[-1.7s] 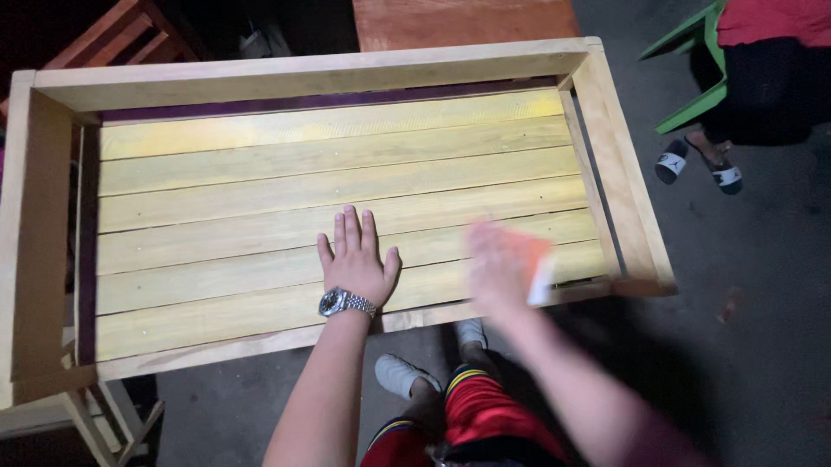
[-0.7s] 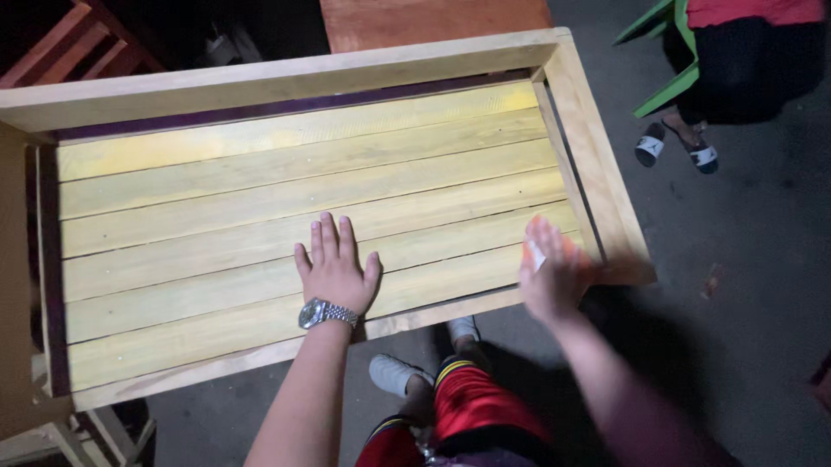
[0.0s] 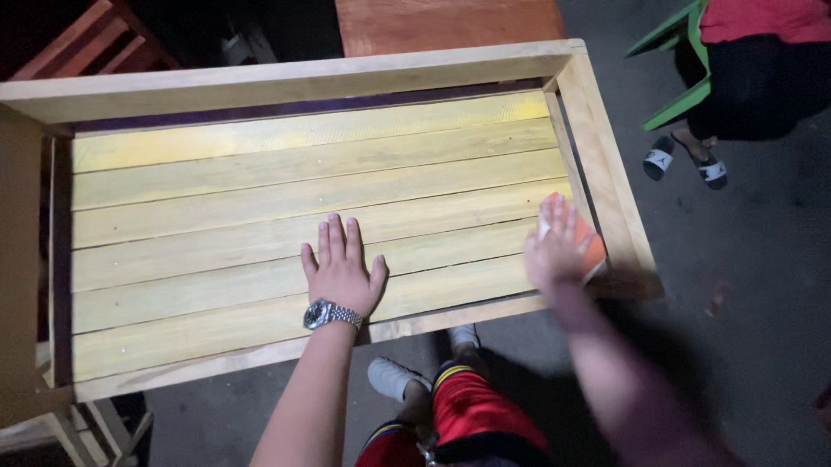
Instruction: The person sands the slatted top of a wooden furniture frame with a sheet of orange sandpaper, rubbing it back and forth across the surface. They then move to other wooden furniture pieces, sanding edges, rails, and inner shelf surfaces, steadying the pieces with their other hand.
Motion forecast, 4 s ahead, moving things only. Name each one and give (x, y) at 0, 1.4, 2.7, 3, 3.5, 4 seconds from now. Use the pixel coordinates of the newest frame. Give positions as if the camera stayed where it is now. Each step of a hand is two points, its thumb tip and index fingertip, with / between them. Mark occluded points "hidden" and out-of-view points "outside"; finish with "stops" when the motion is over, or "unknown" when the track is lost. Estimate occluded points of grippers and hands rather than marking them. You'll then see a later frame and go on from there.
orange sandpaper sheet: (571, 237) (413, 223) (385, 246) (263, 294) (289, 296) (324, 297)
left hand: (379, 258)/(347, 219) (398, 213)/(397, 211) (426, 245)/(406, 217) (310, 271)/(276, 253) (328, 285)/(303, 258) (356, 305)/(336, 275)
right hand: (539, 232)/(553, 194) (464, 170)/(448, 173) (437, 191)/(425, 151) (436, 185)/(424, 146) (432, 192)/(428, 155) (419, 220)/(419, 185)

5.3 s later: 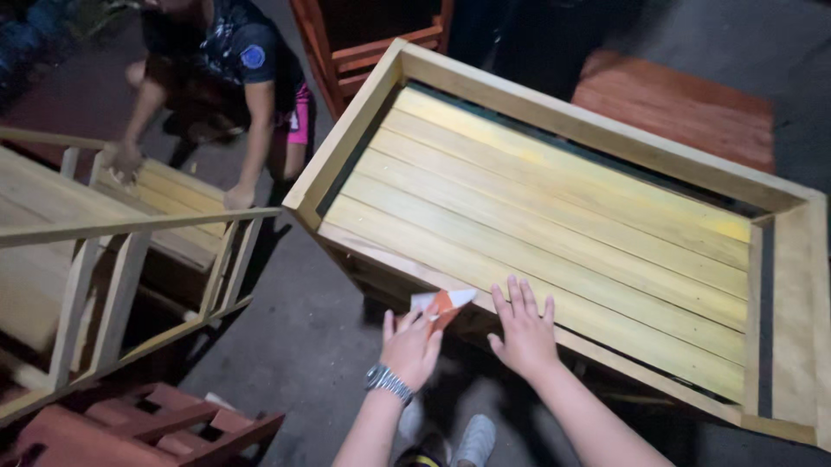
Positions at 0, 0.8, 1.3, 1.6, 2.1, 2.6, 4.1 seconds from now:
orange sandpaper sheet: (441, 310) (461, 323) (477, 251) (425, 263) (472, 225) (517, 202) (515, 223)
left hand: (438, 336)/(434, 308) (449, 311)/(443, 281) (465, 238)/(465, 217) (411, 261)/(420, 254) (470, 246)/(471, 216) (530, 207)/(512, 185) (528, 229)/(501, 200)
right hand: (493, 337)/(494, 283) (504, 338)/(523, 284) (527, 273)/(548, 224) (535, 242)/(556, 196) (547, 196)/(563, 152) (544, 184)/(558, 141) (541, 180)/(555, 136)

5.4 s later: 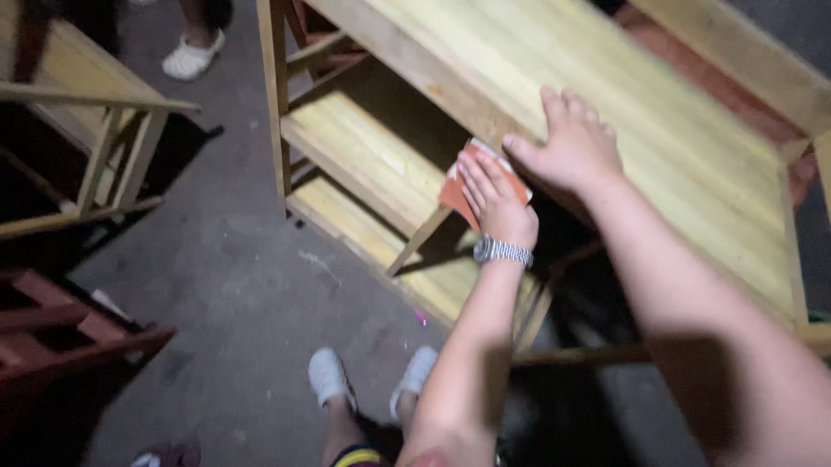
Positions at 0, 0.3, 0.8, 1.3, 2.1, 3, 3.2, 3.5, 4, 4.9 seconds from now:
orange sandpaper sheet: (482, 185) (457, 213) (448, 220) (455, 201) (453, 232) (497, 214) (484, 263) (504, 274) (472, 227) (498, 218)
left hand: (515, 205)/(473, 159) (489, 217)/(440, 183) (478, 226)/(440, 185) (458, 215)/(455, 177) (432, 233)/(444, 218) (487, 196)/(488, 134) (474, 245)/(500, 207) (430, 183)/(456, 118) (443, 172)/(486, 93) (423, 162)/(435, 81)
right hand: (507, 143)/(549, 85) (508, 141)/(550, 83) (510, 140)/(552, 83) (517, 132)/(559, 77) (521, 130)/(534, 91) (541, 223)/(573, 204) (478, 268)/(489, 249) (488, 281)/(497, 260) (452, 232)/(506, 217) (467, 223)/(524, 202)

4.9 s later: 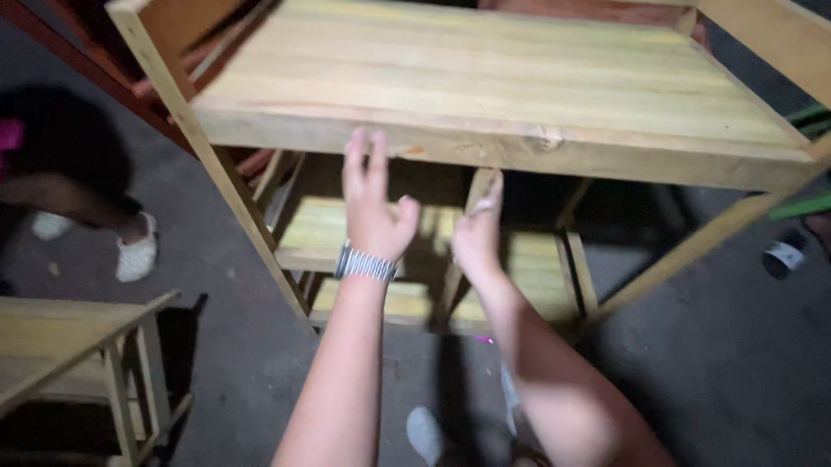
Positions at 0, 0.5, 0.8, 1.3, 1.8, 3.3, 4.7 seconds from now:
orange sandpaper sheet: (486, 201) (475, 222) (486, 198) (478, 207) (470, 229) (420, 241) (426, 222)
left hand: (405, 199)/(377, 132) (387, 378)/(379, 332) (386, 401)/(381, 360) (397, 377)/(397, 342) (408, 379)/(409, 346) (417, 229)/(395, 234) (441, 213)/(397, 219)
right hand: (464, 222)/(498, 175) (463, 237)/(492, 196) (464, 217)/(496, 183) (460, 214)/(494, 183) (457, 242)/(481, 202) (441, 143)/(386, 109) (439, 147)/(387, 118)

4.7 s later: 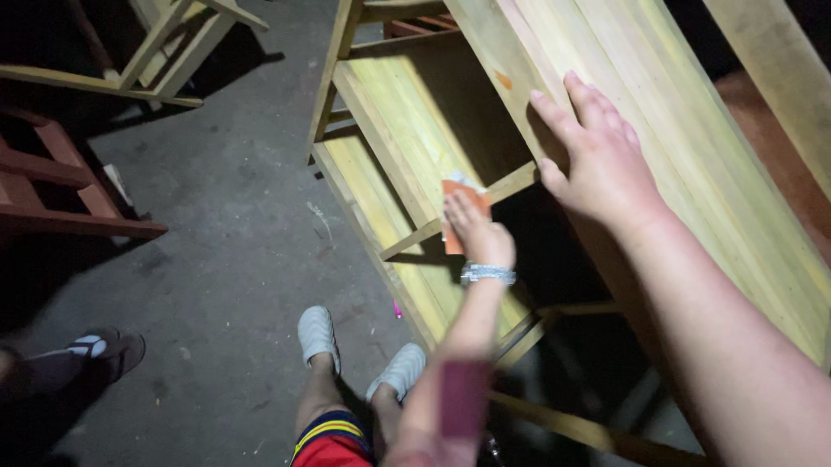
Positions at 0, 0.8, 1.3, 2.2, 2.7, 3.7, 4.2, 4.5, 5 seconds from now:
orange sandpaper sheet: (465, 213) (504, 189) (506, 193) (355, 115) outside outside outside outside outside
left hand: (483, 221)/(449, 184) (529, 216)/(504, 166) (527, 222)/(494, 175) (361, 139)/(361, 121) (376, 26)/outside outside outside outside outside
right hand: (543, 167)/(536, 94) (550, 162)/(545, 89) (563, 155)/(558, 83) outside outside outside outside outside outside

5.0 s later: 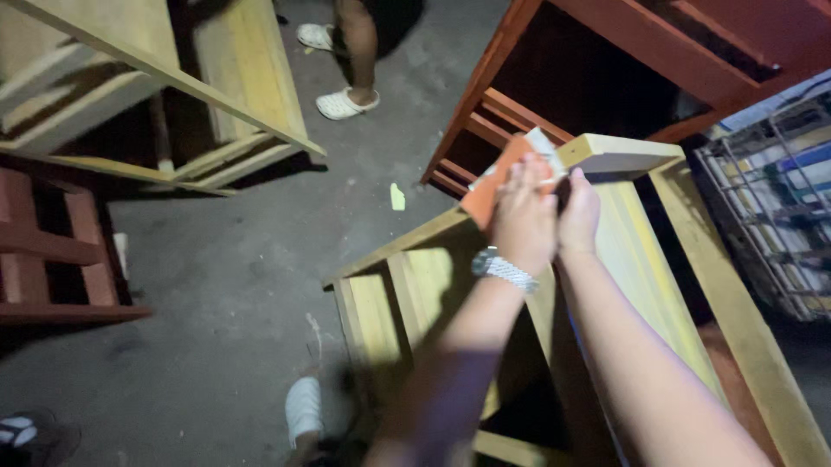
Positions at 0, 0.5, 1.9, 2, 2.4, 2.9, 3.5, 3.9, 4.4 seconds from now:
orange sandpaper sheet: (512, 180) (520, 174) (438, 225) (433, 225) (428, 218) (461, 206) (419, 238) (459, 220) (457, 208)
left hand: (554, 193)/(549, 160) (567, 186)/(566, 156) (460, 236)/(463, 212) (436, 247)/(441, 240) (453, 233)/(445, 210) (494, 227)/(483, 185) (450, 241)/(424, 206) (484, 248)/(471, 205) (487, 229)/(479, 186)
right hand: (576, 168)/(547, 168) (565, 163)/(554, 164) (597, 165)/(573, 156) (597, 165)/(573, 156) (597, 163)/(574, 154) (599, 166)/(579, 154) (599, 168)/(576, 157) (579, 178)/(559, 171) (574, 173)/(559, 164)

